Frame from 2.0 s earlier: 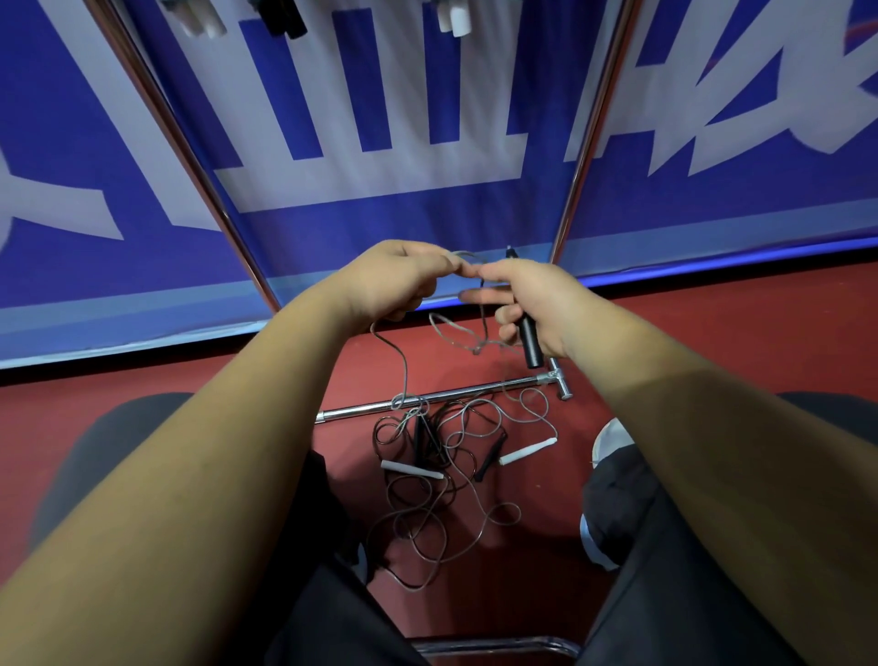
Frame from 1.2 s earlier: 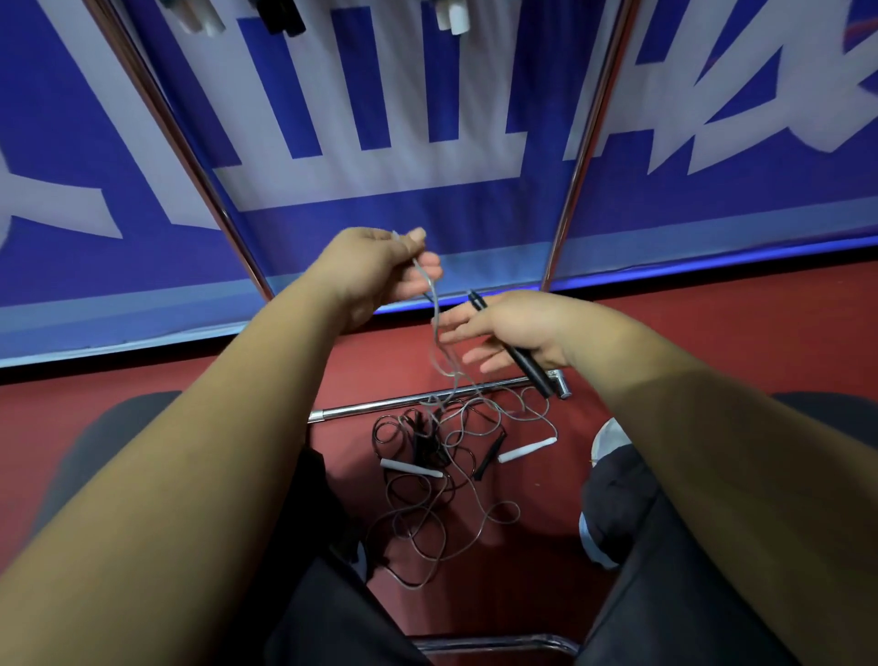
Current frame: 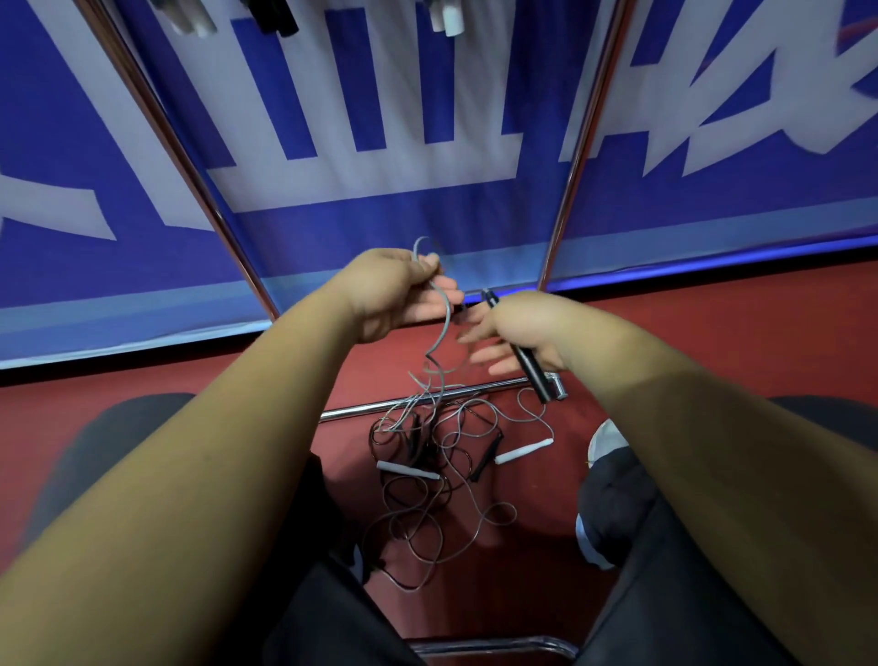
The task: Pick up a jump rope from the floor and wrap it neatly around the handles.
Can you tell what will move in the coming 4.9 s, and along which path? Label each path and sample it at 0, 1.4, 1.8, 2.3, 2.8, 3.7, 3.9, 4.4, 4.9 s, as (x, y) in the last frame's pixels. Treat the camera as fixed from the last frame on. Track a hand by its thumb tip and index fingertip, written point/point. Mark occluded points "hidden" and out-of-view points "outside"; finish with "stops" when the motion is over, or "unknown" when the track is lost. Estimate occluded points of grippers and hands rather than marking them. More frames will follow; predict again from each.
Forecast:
gray jump rope with black handles: (523, 350) (512, 337) (498, 328) (513, 302) (477, 326) (468, 307) (469, 301) (464, 296) (455, 288)
left hand: (434, 261)/(442, 271) (424, 250)/(431, 252) (375, 280)/(391, 279) (448, 337)/(445, 336) (469, 315)/(459, 328) (423, 259)/(424, 263) (423, 257)/(422, 268) (422, 258)/(426, 261) (424, 249)/(427, 254)
right hand: (468, 336)/(451, 323) (467, 316)/(448, 323) (449, 296)/(439, 305) (494, 252)/(480, 265) (461, 286)/(454, 293) (457, 334)/(458, 326) (463, 319)/(463, 318) (449, 310)/(448, 313) (438, 308)/(431, 306)

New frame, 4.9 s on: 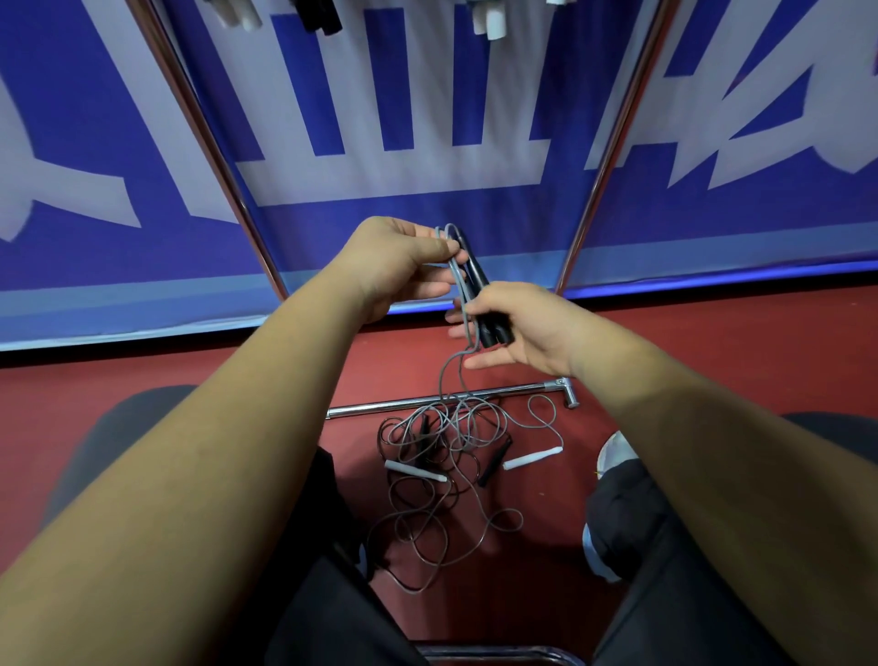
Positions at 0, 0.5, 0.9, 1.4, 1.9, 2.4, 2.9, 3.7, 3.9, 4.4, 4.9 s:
gray jump rope with black handles: (480, 291) (475, 287) (518, 241) (550, 230) (507, 255) (467, 350) (502, 287) (498, 274) (486, 280) (485, 274) (481, 272)
left hand: (453, 251)/(453, 256) (459, 240)/(452, 245) (459, 342)/(501, 317) (486, 305)/(485, 324) (435, 273)/(453, 261) (465, 276)/(470, 265) (455, 291)/(456, 289) (484, 236)/(473, 260) (482, 231)/(471, 256) (485, 229)/(476, 243) (467, 228)/(461, 241)
right hand: (463, 310)/(455, 308) (461, 309)/(456, 305) (496, 255)/(478, 245) (518, 231)/(510, 233) (488, 285)/(473, 281) (482, 400)/(466, 387) (493, 328)/(495, 303) (491, 309)/(490, 295) (477, 319)/(478, 314) (465, 310)/(478, 300) (478, 309)/(474, 293)

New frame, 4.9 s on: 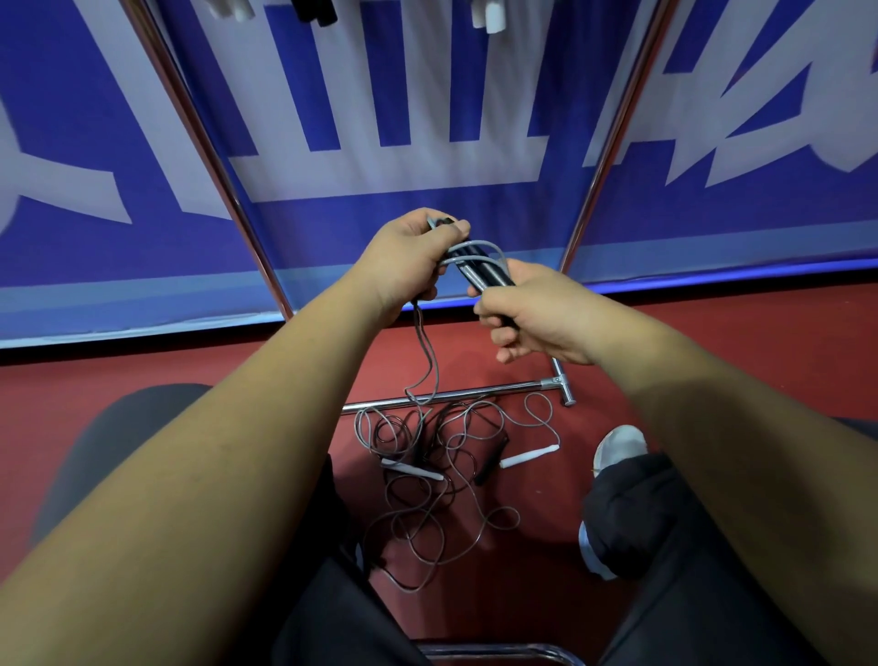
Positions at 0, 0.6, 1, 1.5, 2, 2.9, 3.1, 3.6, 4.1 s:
gray jump rope with black handles: (479, 271) (500, 268) (500, 261) (502, 258) (466, 302) (490, 310) (498, 281) (506, 268) (514, 252)
left hand: (465, 226)/(459, 238) (484, 251)/(460, 295) (480, 285)/(452, 322) (441, 336)/(435, 343) (447, 295)/(459, 289) (463, 295)/(479, 277) (452, 318)/(466, 306) (460, 314)/(457, 321) (462, 281)/(463, 296)
right hand: (476, 308)/(472, 291) (500, 296)/(497, 286) (495, 239)/(486, 277) (495, 267)/(505, 276) (483, 332)/(460, 340) (481, 327)/(472, 326) (493, 305)/(488, 296) (507, 251)/(485, 277) (519, 247)/(513, 268)

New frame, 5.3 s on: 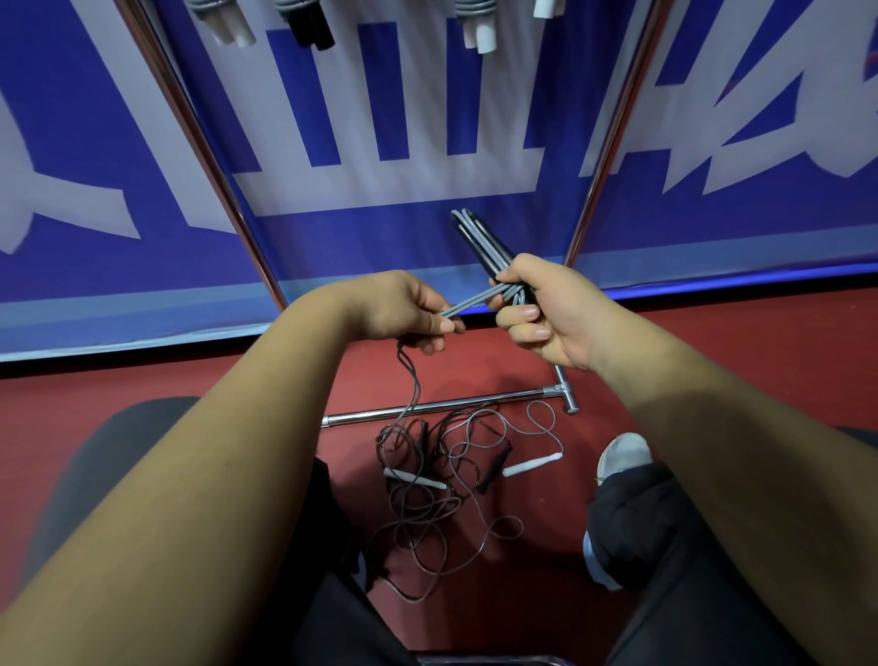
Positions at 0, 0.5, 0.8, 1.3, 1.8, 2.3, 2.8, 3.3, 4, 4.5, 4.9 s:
gray jump rope with black handles: (501, 269) (489, 271) (484, 275) (462, 350) (486, 327) (498, 288) (529, 239) (516, 241) (494, 262) (468, 312) (460, 342)
left hand: (449, 325)/(457, 330) (443, 334)/(439, 338) (439, 327)/(433, 332) (453, 302)/(468, 288) (449, 314)/(464, 302) (464, 299)/(463, 316) (475, 260)/(489, 275) (466, 287)/(479, 293) (454, 299)/(447, 304) (449, 291)/(471, 284) (468, 298)/(454, 277)
right hand: (499, 283)/(504, 288) (484, 283)/(493, 293) (485, 294)/(497, 297) (472, 371)/(432, 373) (479, 338)/(485, 341) (498, 260)/(493, 301) (529, 223)/(524, 253) (519, 243)/(525, 257) (492, 268)/(500, 282) (472, 322)/(419, 324) (462, 348)/(453, 366)

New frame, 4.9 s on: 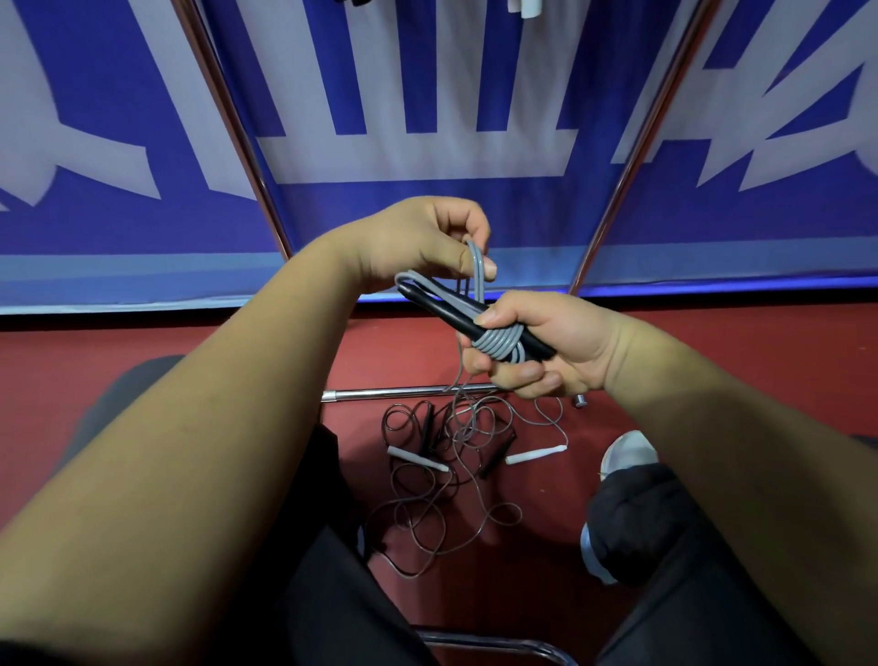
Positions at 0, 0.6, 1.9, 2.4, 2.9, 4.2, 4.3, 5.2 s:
gray jump rope with black handles: (479, 323) (513, 269) (480, 340) (494, 298) (514, 271) (503, 294) (496, 313) (510, 290)
left hand: (490, 278)/(477, 256) (467, 290)/(461, 281) (485, 292)/(493, 286) (476, 255)/(481, 243) (472, 304)/(456, 287) (459, 278)/(482, 272) (462, 275)/(479, 270) (478, 298)/(453, 265)
right hand: (480, 328)/(469, 346) (513, 235)/(503, 282) (477, 337)/(432, 350) (488, 290)/(486, 311) (519, 231)/(501, 281) (498, 280)/(448, 313) (488, 297)/(438, 315) (506, 239)/(485, 288)

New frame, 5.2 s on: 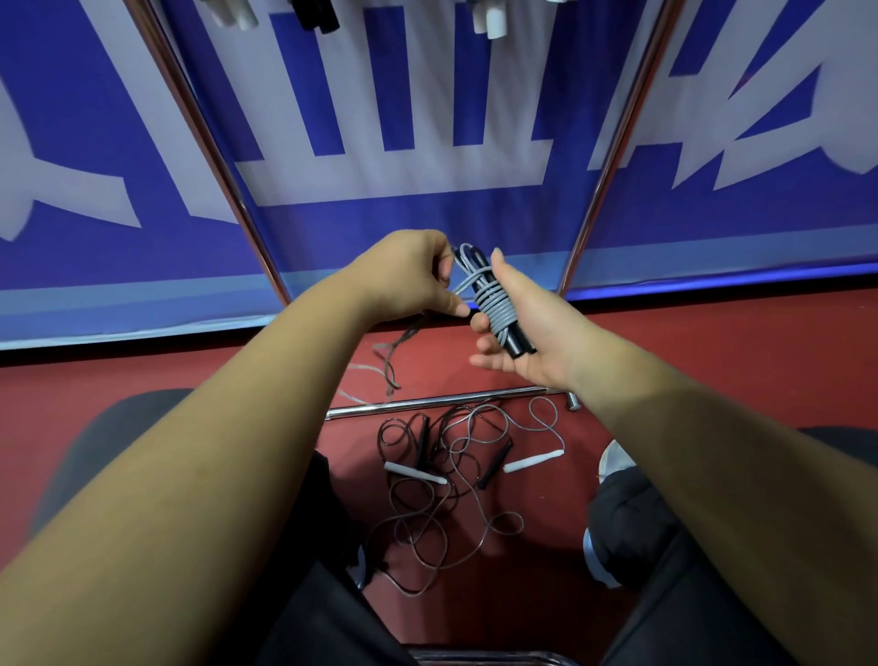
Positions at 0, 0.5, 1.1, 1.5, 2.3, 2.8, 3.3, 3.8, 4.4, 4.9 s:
gray jump rope with black handles: (494, 302) (504, 296) (498, 296) (491, 308) (498, 294) (473, 355) (497, 317) (519, 297) (504, 300) (485, 354)
left hand: (463, 311)/(436, 280) (472, 289)/(466, 288) (453, 318)/(450, 329) (451, 320)/(438, 331) (454, 312)/(451, 324) (453, 292)/(468, 284) (441, 304)/(460, 288) (470, 274)/(476, 300) (462, 324)/(453, 316) (451, 312)/(459, 305)
right hand: (487, 252)/(469, 301) (497, 275)/(476, 293) (485, 267)/(481, 302) (478, 283)/(472, 320) (485, 270)/(468, 311) (450, 336)/(424, 361) (495, 281)/(472, 325) (511, 259)/(498, 292) (489, 263)/(474, 308) (454, 331)/(423, 358)

